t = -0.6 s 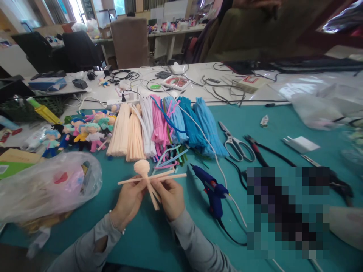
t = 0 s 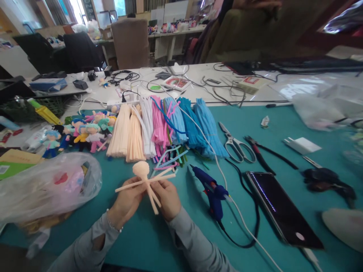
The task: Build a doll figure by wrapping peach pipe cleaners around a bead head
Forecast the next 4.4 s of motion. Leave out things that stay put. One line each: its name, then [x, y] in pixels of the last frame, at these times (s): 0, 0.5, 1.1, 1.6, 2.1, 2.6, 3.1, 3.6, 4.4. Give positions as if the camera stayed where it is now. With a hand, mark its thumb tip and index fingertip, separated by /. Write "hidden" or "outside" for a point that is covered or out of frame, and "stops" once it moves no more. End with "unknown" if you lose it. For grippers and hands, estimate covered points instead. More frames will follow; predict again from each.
peach pipe cleaner doll: [146, 181] [144, 179] [147, 181] [150, 177] [152, 176] [151, 175] [154, 173] [146, 177] [143, 176]
left hand: [149, 182]/[146, 181] [146, 180]/[140, 179] [148, 182]/[144, 182] [147, 181]/[149, 177] [145, 179]/[144, 175] [148, 182]/[148, 186] [149, 180]/[150, 179] [149, 176]/[148, 179] [143, 173]/[144, 180]
right hand: [150, 177]/[148, 184] [148, 184]/[146, 182] [149, 182]/[149, 188] [149, 179]/[151, 183] [150, 176]/[153, 183] [151, 175]/[152, 183] [154, 172]/[155, 180] [147, 176]/[147, 181] [144, 181]/[147, 191]

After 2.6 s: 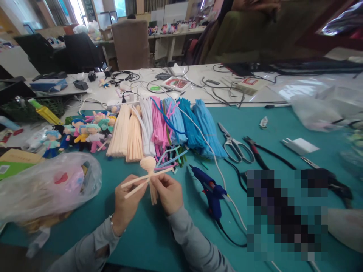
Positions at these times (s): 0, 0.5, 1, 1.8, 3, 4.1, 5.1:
peach pipe cleaner doll: [150, 175] [154, 173] [146, 177] [142, 176] [144, 177] [138, 173] [145, 180]
left hand: [147, 182]/[148, 186] [149, 180]/[149, 178] [148, 176]/[148, 179] [143, 172]/[144, 180] [147, 176]/[146, 183] [141, 172]/[140, 177] [148, 179]/[146, 182]
right hand: [151, 175]/[152, 183] [154, 172]/[155, 180] [147, 176]/[147, 181] [144, 181]/[147, 191] [147, 178]/[147, 194] [142, 186]/[139, 193] [154, 174]/[155, 182]

